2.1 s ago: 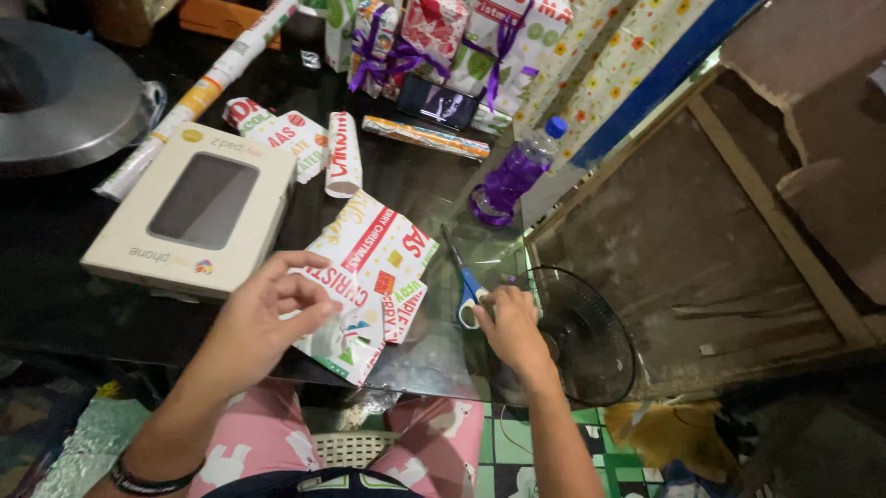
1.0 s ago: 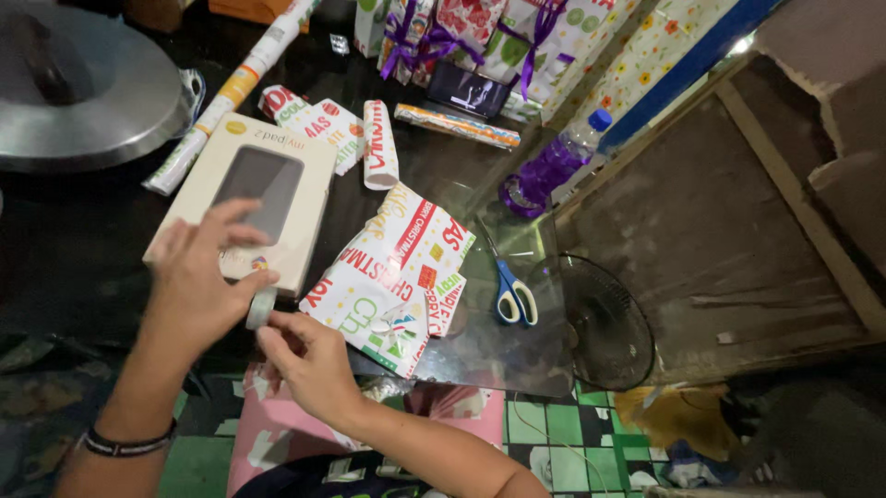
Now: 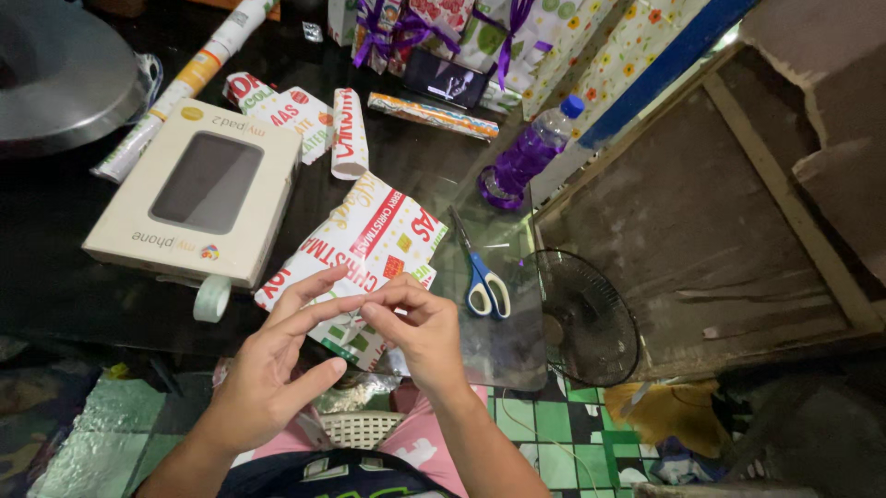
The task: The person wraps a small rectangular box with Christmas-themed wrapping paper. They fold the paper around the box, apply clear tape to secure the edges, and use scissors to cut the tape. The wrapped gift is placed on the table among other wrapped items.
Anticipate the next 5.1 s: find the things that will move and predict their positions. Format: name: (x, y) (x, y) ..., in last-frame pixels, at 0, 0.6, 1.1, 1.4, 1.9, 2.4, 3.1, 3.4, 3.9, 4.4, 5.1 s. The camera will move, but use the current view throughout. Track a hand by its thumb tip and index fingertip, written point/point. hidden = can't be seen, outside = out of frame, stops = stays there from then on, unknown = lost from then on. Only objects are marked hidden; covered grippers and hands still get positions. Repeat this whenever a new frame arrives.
gift wrapped in Christmas paper with silver bow: (357, 266) (357, 266) (357, 266) (357, 266) (357, 266) (357, 266) (357, 266) (357, 266) (357, 266) (357, 266) (380, 260)
left hand: (343, 369)/(360, 301) (331, 363)/(343, 332) (338, 359)/(344, 324) (337, 359)/(347, 327) (340, 361)/(348, 325) (340, 360)/(348, 326) (336, 365)/(353, 329) (338, 362)/(351, 320) (344, 364)/(358, 320) (348, 363)/(362, 318) (338, 282)/(311, 239)
right hand: (367, 308)/(365, 302) (396, 320)/(397, 319) (374, 318)/(376, 320) (371, 321)/(373, 319) (368, 323)/(369, 322) (367, 324)/(370, 321) (373, 323)/(368, 317) (374, 329)/(369, 319) (407, 315)/(407, 295) (424, 314)/(429, 293) (398, 361)/(382, 357)

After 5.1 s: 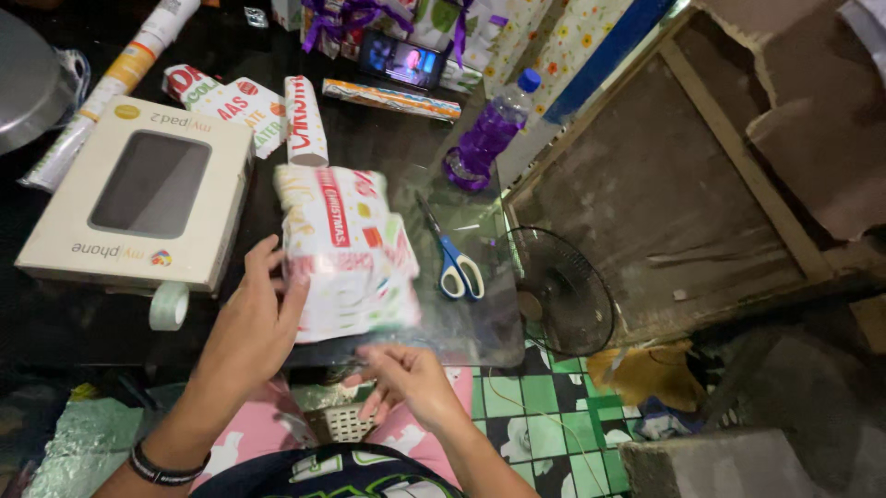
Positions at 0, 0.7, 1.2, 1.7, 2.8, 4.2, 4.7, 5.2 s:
gift wrapped in Christmas paper with silver bow: (346, 253) (353, 244) (355, 190) (350, 210) (348, 214) outside (258, 7) (229, 6)
left hand: (304, 280)/(272, 238) (331, 174)/(316, 159) (279, 175)/(273, 157) (299, 198)/(284, 190) (283, 219)/(278, 207) outside outside outside
right hand: (376, 353)/(360, 351) (425, 317)/(421, 288) (436, 233)/(460, 206) (422, 236)/(437, 202) (402, 251)/(421, 209) (327, 243)/(328, 212) (323, 251)/(325, 217) (323, 249)/(324, 214)

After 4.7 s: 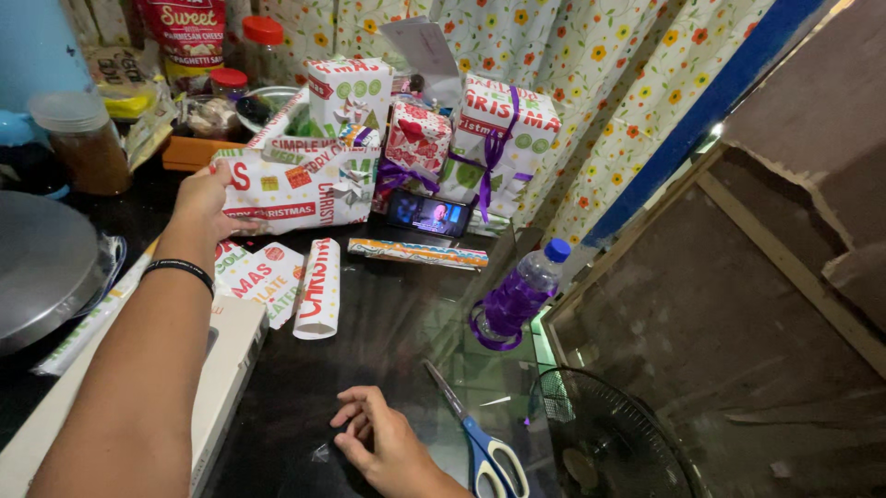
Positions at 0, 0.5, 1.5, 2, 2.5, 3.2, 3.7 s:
gift wrapped in Christmas paper with silver bow: (293, 184) (269, 184) (253, 182) (266, 183) (265, 213) stops
left hand: (222, 161)/(238, 162) (186, 171)/(188, 179) (177, 176)/(174, 180) (224, 174)/(168, 155) (255, 158)/(152, 117) (382, 354)/(388, 388) (395, 348)/(394, 391)
right hand: (337, 441)/(342, 399) (337, 441)/(341, 397) (339, 439)/(343, 394) (342, 435)/(347, 390) (343, 438)/(347, 395) (502, 373)/(461, 398) (488, 350)/(465, 395)

